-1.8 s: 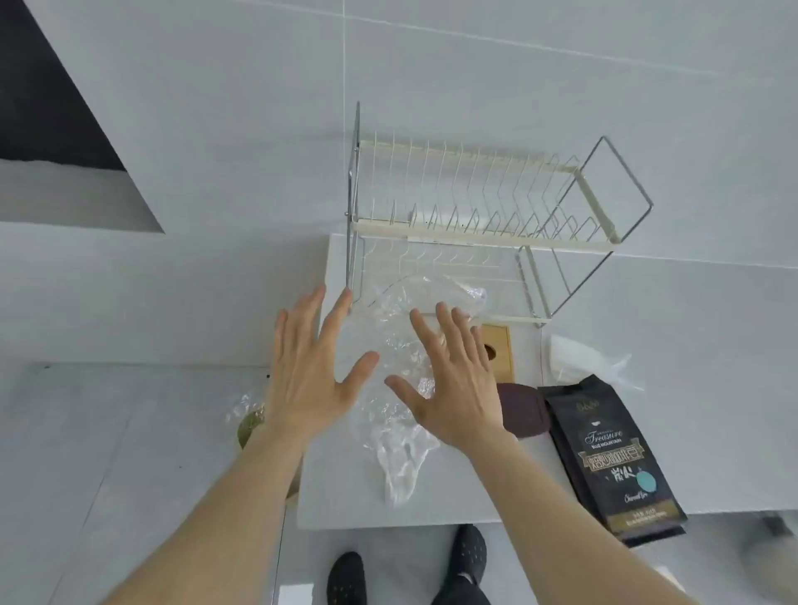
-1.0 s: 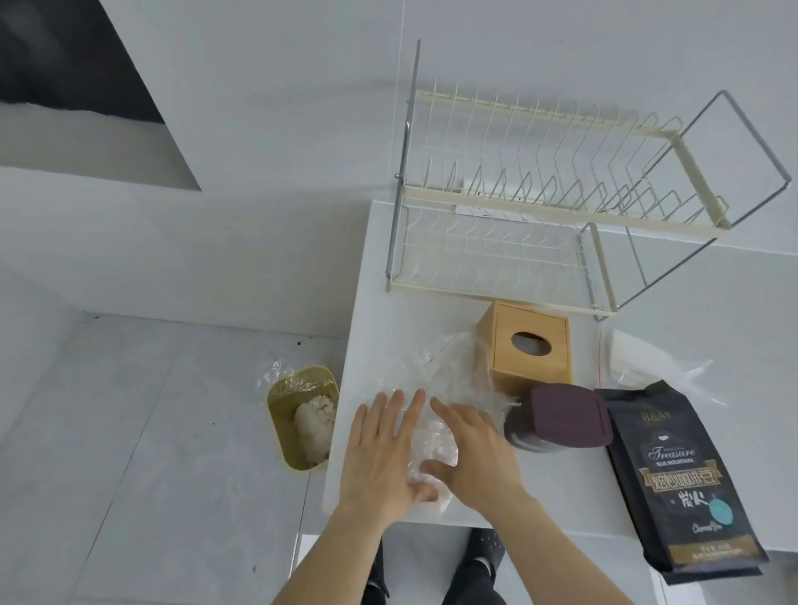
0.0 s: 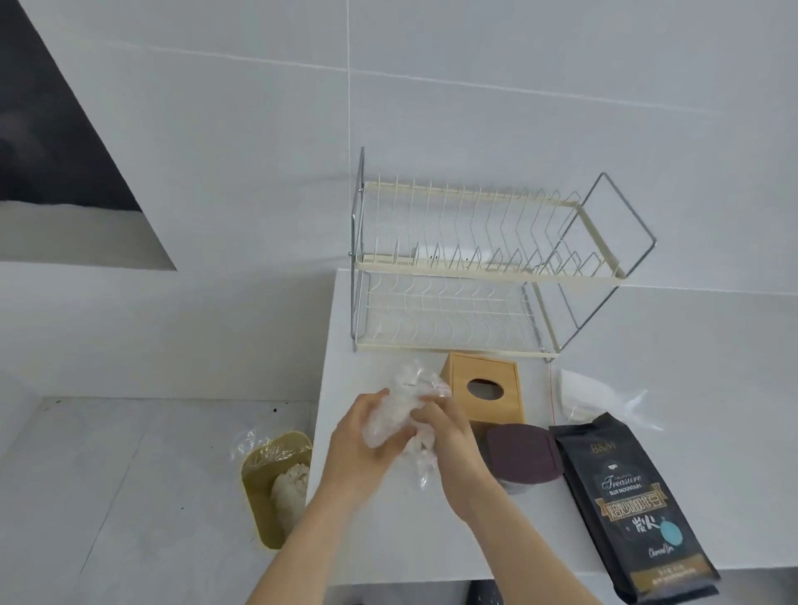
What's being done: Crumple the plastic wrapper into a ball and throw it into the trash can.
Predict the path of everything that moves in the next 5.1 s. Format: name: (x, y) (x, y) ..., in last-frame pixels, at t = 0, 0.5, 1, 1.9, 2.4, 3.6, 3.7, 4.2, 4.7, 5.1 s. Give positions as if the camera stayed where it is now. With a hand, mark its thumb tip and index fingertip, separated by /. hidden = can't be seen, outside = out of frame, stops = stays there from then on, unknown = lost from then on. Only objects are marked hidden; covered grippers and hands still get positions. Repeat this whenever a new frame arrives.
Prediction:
crinkled translucent plastic wrapper: (404, 410) (390, 346) (414, 363) (224, 375) (241, 436) (277, 483) (277, 483) (282, 515) hidden hidden
clear plastic film: (258, 447) (258, 447) (258, 447) (258, 447) (258, 447) (258, 447) (258, 447) (258, 447) (270, 434) (250, 439)
left hand: (416, 426)/(395, 399) (401, 340)/(375, 309) (446, 356)/(435, 314) (179, 359)/(209, 373) (216, 431)/(214, 428) (273, 509)/(273, 507) (274, 516)/(274, 514) (265, 494)/(269, 494) (277, 470)/(280, 462) (271, 481)/(273, 488)
right hand: (415, 413)/(408, 403) (394, 332)/(400, 304) (412, 332)/(391, 342) (215, 391)/(221, 359) (248, 436)/(252, 422) (279, 486)/(283, 469) (277, 485)/(280, 466) (285, 496)/(282, 491) (278, 535)/(272, 525) (297, 489)/(296, 488)

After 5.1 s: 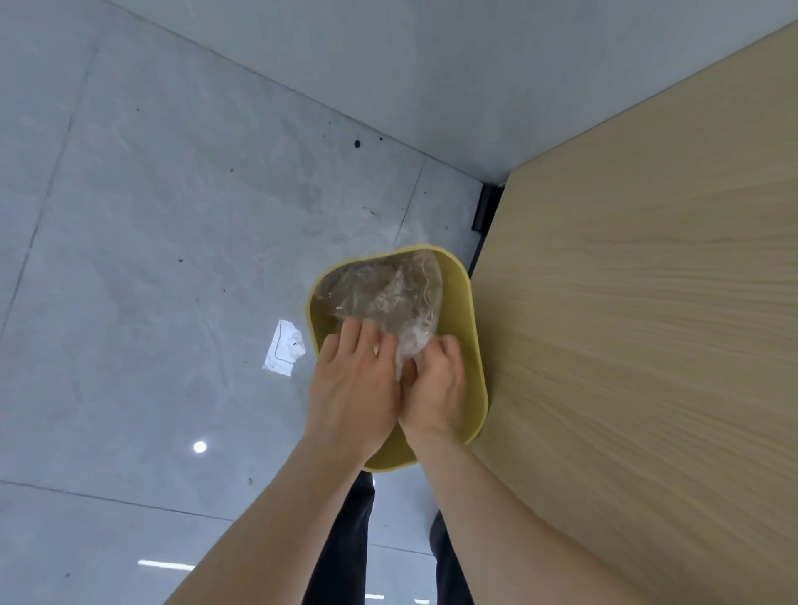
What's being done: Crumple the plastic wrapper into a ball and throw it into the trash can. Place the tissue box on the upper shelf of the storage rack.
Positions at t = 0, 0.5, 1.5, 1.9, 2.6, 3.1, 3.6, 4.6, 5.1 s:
clear plastic film: (389, 294) (384, 310) hidden hidden hidden hidden hidden hidden hidden
left hand: (389, 366)/(381, 365) (374, 365)/(372, 348) unknown
right hand: (419, 366)/(415, 361) (406, 396)/(388, 367) unknown

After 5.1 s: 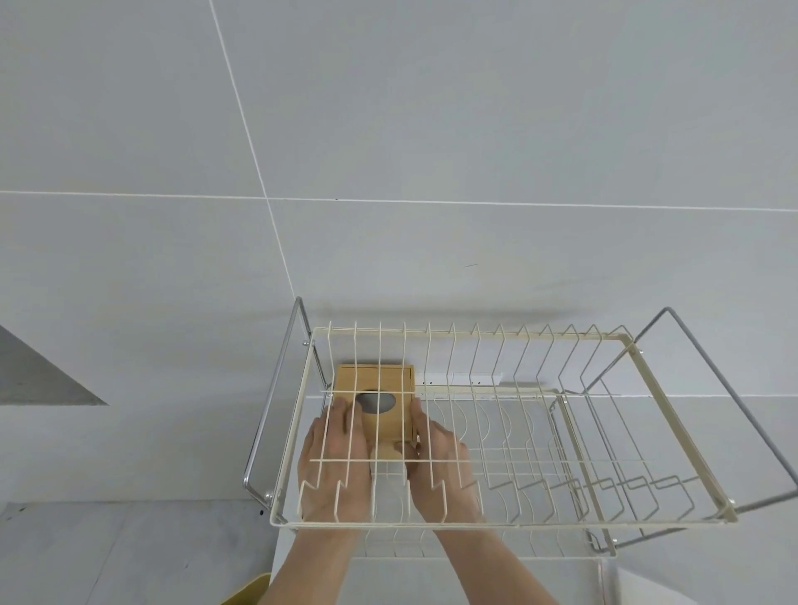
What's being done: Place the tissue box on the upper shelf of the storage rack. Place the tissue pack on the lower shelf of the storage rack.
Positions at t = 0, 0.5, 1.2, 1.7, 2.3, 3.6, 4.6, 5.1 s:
white tissue pack in clear plastic: (648, 590) (648, 590) outside outside (626, 600) (502, 554) (488, 459) (483, 425)

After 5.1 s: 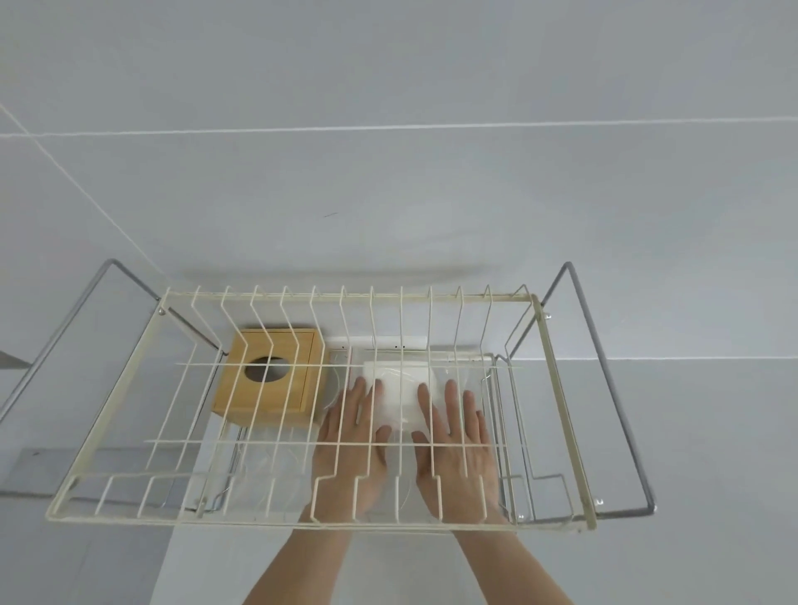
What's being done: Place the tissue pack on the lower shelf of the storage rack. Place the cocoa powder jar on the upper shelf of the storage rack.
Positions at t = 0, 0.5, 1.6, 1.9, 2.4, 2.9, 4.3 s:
dark brown Hershey's cocoa jar: outside outside outside outside outside (173, 384) (214, 347)
left hand: (384, 424)/(377, 387) (374, 483)/(355, 428) outside outside unknown
right hand: (421, 431)/(428, 392) (416, 488)/(436, 431) outside outside unknown

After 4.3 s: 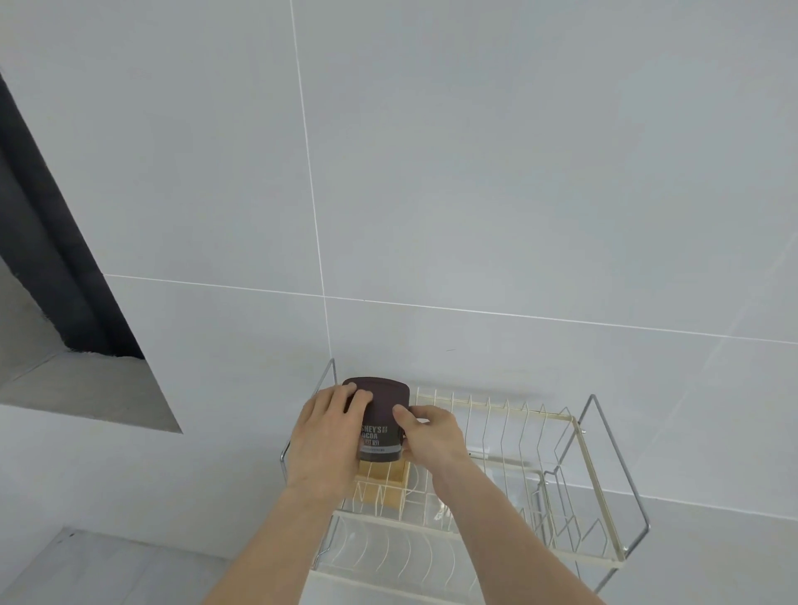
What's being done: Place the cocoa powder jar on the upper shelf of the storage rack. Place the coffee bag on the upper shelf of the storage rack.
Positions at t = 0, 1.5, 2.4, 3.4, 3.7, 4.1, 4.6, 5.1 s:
dark brown Hershey's cocoa jar: (378, 418) (358, 415) stops
black coffee bag: outside outside outside (729, 451) (553, 367) (473, 377) (473, 397) (469, 398)
left hand: (351, 465)/(364, 408) outside outside (747, 460)/(691, 401) (553, 370)/(518, 330) (462, 385)/(441, 350) (454, 411)/(436, 387) (451, 424)/(433, 416)
right hand: (390, 407)/(395, 416) outside outside (763, 455)/outside (566, 366)/(586, 368) (492, 385)/(497, 374) (483, 416)/(495, 402) (479, 441)/(491, 420)

